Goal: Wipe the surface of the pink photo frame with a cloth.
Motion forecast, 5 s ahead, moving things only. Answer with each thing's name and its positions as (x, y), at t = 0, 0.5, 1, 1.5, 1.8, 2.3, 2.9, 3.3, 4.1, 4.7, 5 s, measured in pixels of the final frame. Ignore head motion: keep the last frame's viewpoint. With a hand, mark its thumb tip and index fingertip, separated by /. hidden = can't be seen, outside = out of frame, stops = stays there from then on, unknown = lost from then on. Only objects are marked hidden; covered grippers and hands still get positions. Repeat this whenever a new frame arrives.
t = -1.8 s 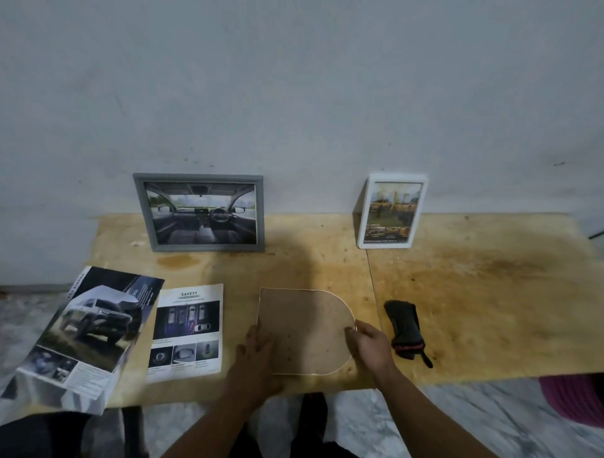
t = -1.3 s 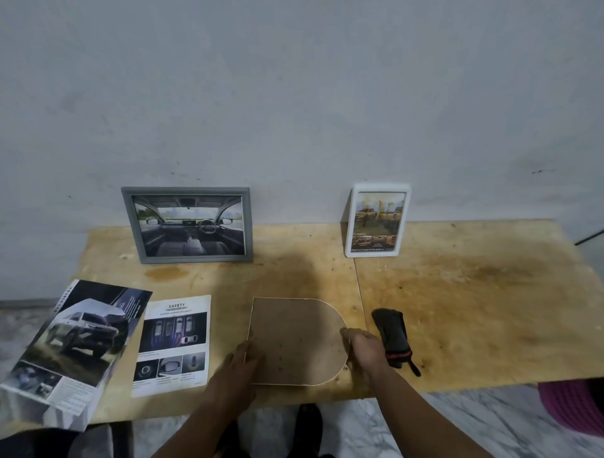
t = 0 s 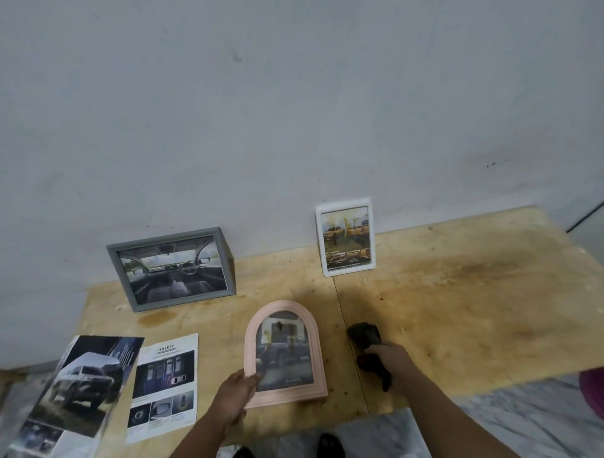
black and red cloth: (368, 349) (348, 361) (292, 344) (259, 333) (256, 336) (256, 368) (260, 349) (259, 371) (253, 369) (256, 351) (258, 382)
left hand: (258, 374)/(251, 375) (267, 396)/(250, 371) (264, 406)/(245, 354) stops
right hand: (365, 355)/(370, 354) (343, 362)/(341, 363) (301, 338)/(300, 342) (264, 335)/(265, 323) (266, 336)/(263, 328) (268, 366)/(262, 364) (270, 349)/(271, 339) (271, 376)/(270, 370) (266, 371)/(257, 360) (268, 355)/(261, 345) (272, 384)/(264, 382)

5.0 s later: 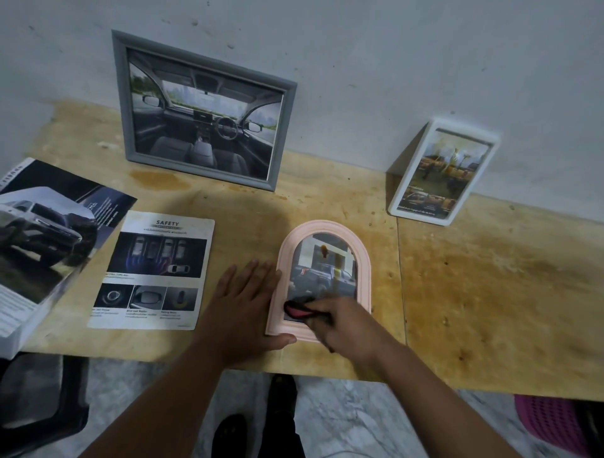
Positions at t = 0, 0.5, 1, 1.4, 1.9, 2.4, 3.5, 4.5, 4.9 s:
black and red cloth: (301, 310) (335, 236) (314, 283) (311, 251) (307, 292) (345, 251) (334, 286) (306, 303) (304, 263)
right hand: (312, 318)/(298, 311) (343, 245)/(338, 227) (322, 293)/(310, 277) (327, 273)/(315, 253) (326, 309)/(312, 287) (353, 248)/(345, 231) (339, 281)/(316, 274) (312, 313)/(299, 305) (311, 269)/(300, 253)

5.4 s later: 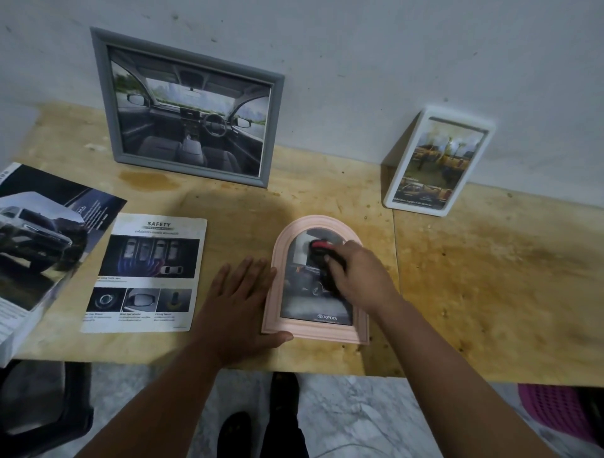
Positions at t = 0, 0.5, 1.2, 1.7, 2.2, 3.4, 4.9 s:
black and red cloth: (323, 255) (327, 299) (336, 293) (320, 301) (311, 265) (325, 245) (297, 272)
right hand: (331, 257)/(321, 243) (335, 298)/(329, 301) (341, 294)/(338, 292) (324, 312)/(318, 296) (318, 274)/(312, 256) (339, 253)/(333, 238) (314, 290)/(304, 269)

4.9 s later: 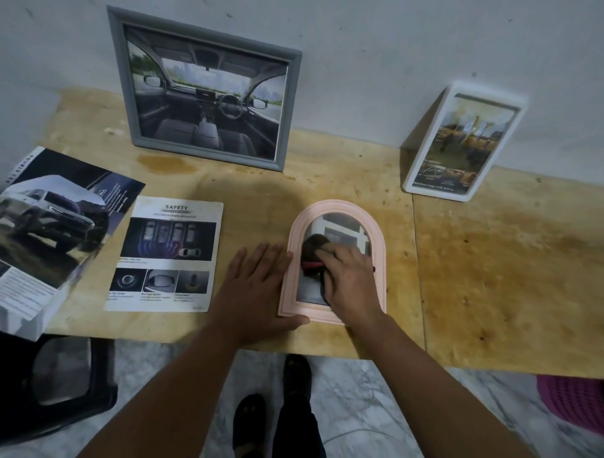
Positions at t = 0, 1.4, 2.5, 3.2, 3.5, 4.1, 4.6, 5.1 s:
black and red cloth: (313, 257) (331, 294) (357, 286) (330, 267) (315, 236) (338, 234) (306, 300) (349, 237)
right hand: (331, 274)/(321, 254) (348, 295)/(338, 292) (365, 291)/(366, 298) (345, 272)/(321, 261) (327, 244)/(312, 230) (351, 237)/(335, 218) (320, 301)/(303, 289) (370, 247)/(364, 229)

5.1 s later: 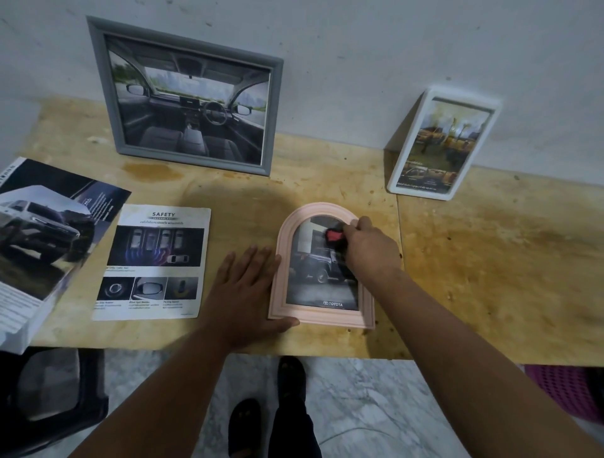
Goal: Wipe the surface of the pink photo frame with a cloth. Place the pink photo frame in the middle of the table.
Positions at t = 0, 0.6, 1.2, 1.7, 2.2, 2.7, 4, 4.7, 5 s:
pink arched photo frame: (323, 265) (322, 265) (323, 265) (323, 265) (332, 264) (339, 265) (355, 140) (339, 127) (338, 126)
black and red cloth: (336, 238) (317, 301) (317, 248) (307, 290) (433, 296) (447, 306) hidden hidden hidden
left hand: (294, 319)/(275, 257) (295, 320)/(274, 257) (295, 317)/(275, 257) (294, 317)/(272, 262) (309, 321)/(275, 264) (326, 331)/(280, 295) (325, 157)/(322, 146) (325, 138)/(288, 131) (326, 167)/(304, 153)
right hand: (357, 247)/(351, 230) (326, 311)/(311, 287) (333, 266)/(325, 240) (327, 300)/(311, 279) (448, 288)/(443, 288) (473, 273)/(468, 259) (389, 165)/(398, 157) (370, 156)/(381, 144) (389, 189)/(393, 179)

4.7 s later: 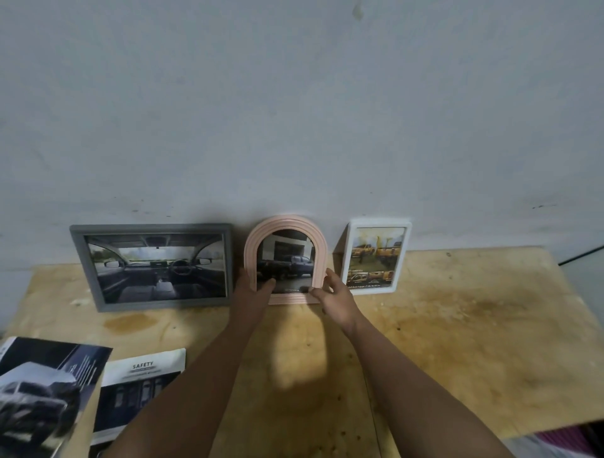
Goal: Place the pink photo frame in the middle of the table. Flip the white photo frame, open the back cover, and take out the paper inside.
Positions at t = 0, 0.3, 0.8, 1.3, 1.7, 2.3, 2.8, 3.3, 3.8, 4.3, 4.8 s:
white rectangular photo frame: (375, 256) (375, 256) (376, 255) (391, 281) (412, 289) (338, 333) (280, 385) (268, 404) stops
left hand: (274, 278)/(244, 269) (277, 302)/(260, 288) (366, 272)/(346, 258) (365, 275)/(369, 277) (382, 292)/(384, 291) (315, 338)/(319, 332) (286, 438)/(294, 402) outside/(276, 435) (244, 457)/(216, 400) outside/(211, 397) outside/(211, 396)
right hand: (311, 290)/(322, 270) (332, 313)/(336, 299) (413, 259)/(414, 252) (420, 277)/(419, 272) (456, 285)/(442, 281) (381, 316)/(367, 322) (338, 360)/(332, 364) (311, 413)/(312, 398) (287, 395)/(307, 365) (285, 381)/(309, 359) (300, 365)/(311, 374)

